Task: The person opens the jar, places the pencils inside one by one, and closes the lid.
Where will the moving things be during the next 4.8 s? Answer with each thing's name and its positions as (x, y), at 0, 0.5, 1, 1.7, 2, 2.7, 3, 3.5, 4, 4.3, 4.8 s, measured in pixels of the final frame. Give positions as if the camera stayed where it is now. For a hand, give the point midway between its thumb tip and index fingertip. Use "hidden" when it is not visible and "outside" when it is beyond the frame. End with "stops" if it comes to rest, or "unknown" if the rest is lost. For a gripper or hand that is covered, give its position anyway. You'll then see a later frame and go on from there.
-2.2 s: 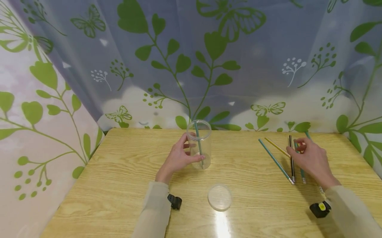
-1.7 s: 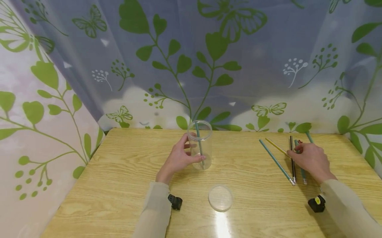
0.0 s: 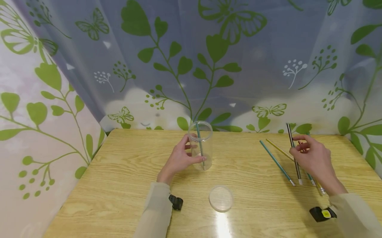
black pencil: (294, 154) (289, 151) (286, 148) (274, 135) (267, 127) (248, 111) (240, 106) (230, 100) (222, 97) (217, 99) (212, 108)
right hand: (286, 142) (284, 140) (284, 137) (273, 124) (267, 117) (247, 102) (239, 99) (231, 94) (224, 91) (218, 93) (214, 96)

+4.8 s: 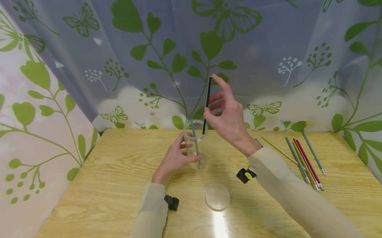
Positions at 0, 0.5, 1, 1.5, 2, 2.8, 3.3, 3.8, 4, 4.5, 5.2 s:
black pencil: (207, 107) (205, 123) (203, 138) (202, 145) (201, 145) (197, 144) stops
right hand: (208, 95) (205, 106) (202, 119) (200, 129) (199, 130) (211, 128) (235, 135) (249, 141) (254, 143) (266, 147) (263, 152)

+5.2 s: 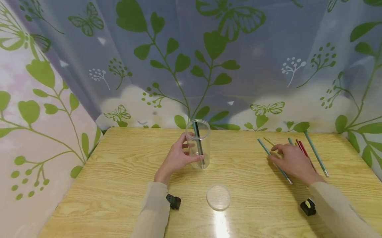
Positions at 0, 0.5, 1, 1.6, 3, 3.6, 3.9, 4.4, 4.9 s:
teal pencil: (275, 161) (275, 161) (277, 160) (281, 160) (275, 141) (266, 129) (260, 121) (244, 109) (229, 99)
right hand: (265, 152) (264, 154) (267, 155) (270, 151) (268, 130) (262, 117) (257, 111) (244, 99) (230, 91)

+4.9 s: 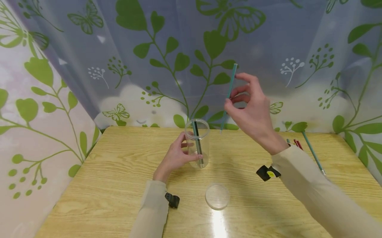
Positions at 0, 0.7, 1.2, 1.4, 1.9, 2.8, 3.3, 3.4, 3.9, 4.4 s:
teal pencil: (229, 99) (214, 99) (208, 111) (207, 124) (205, 139) (201, 143) stops
right hand: (230, 91) (217, 88) (210, 99) (207, 107) (202, 122) (200, 126) (221, 130) (228, 134) (260, 146) (284, 150)

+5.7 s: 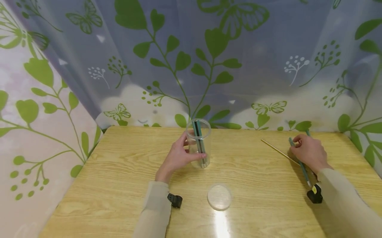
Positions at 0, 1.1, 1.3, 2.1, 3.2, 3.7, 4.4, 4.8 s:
teal pencil: (300, 162) (304, 161) (303, 160) (291, 152) (276, 134) (266, 123) (246, 110) (236, 107)
right hand: (287, 143) (294, 137) (295, 137) (297, 131) (289, 117) (283, 108) (264, 95) (253, 92)

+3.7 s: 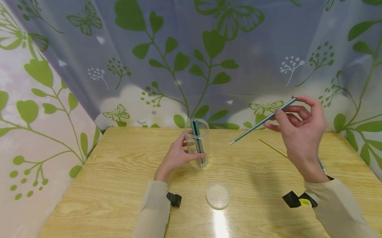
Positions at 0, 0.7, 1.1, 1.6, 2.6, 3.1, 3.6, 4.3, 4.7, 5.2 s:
teal pencil: (263, 122) (243, 110) (234, 107) (218, 111) (203, 136) (202, 142) stops
right hand: (279, 107) (260, 94) (249, 91) (228, 95) (206, 120) (203, 129) (203, 132) (238, 135) (259, 140) (273, 143)

